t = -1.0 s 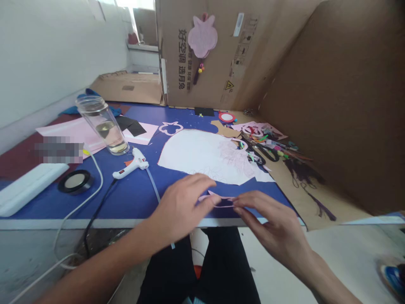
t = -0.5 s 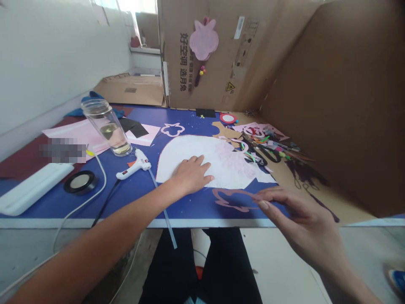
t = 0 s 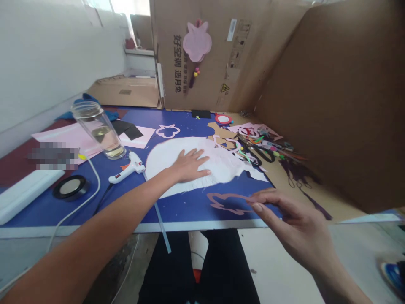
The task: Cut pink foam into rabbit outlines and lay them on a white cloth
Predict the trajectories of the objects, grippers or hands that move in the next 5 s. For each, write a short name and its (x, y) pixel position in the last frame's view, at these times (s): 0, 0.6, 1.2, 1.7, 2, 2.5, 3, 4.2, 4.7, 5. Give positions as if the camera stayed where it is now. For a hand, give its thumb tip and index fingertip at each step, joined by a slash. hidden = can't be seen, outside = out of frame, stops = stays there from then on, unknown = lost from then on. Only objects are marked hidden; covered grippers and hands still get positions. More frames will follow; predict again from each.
pink foam rabbit outline: (230, 203) (251, 144) (249, 133) (241, 132) (201, 150) (200, 161) (205, 157) (201, 168) stops
white cloth with red edge: (193, 163) (185, 158) (193, 160) stops
left hand: (211, 172)/(209, 158) (210, 163)/(207, 152) (212, 165)/(207, 150) (194, 143)/(193, 138) (181, 142)/(183, 142) (190, 153)/(190, 152) (199, 152)/(199, 154) (194, 161)/(195, 161) (193, 164)/(193, 163) (186, 161)/(189, 159)
right hand: (254, 204)/(252, 205) (263, 135)/(265, 136) (259, 128)/(259, 131) (247, 130)/(249, 131) (212, 161)/(208, 163) (213, 163)/(208, 164) (218, 153)/(215, 153) (211, 163)/(212, 168) (211, 164)/(212, 170) (213, 162)/(213, 165)

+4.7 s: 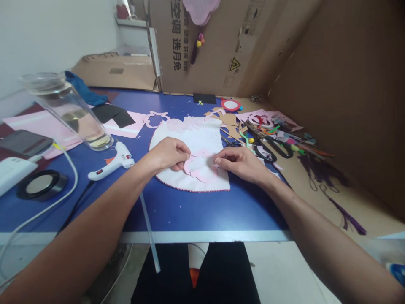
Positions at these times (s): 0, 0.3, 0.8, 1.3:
left hand: (191, 159)/(192, 158) (183, 155)/(187, 152) stops

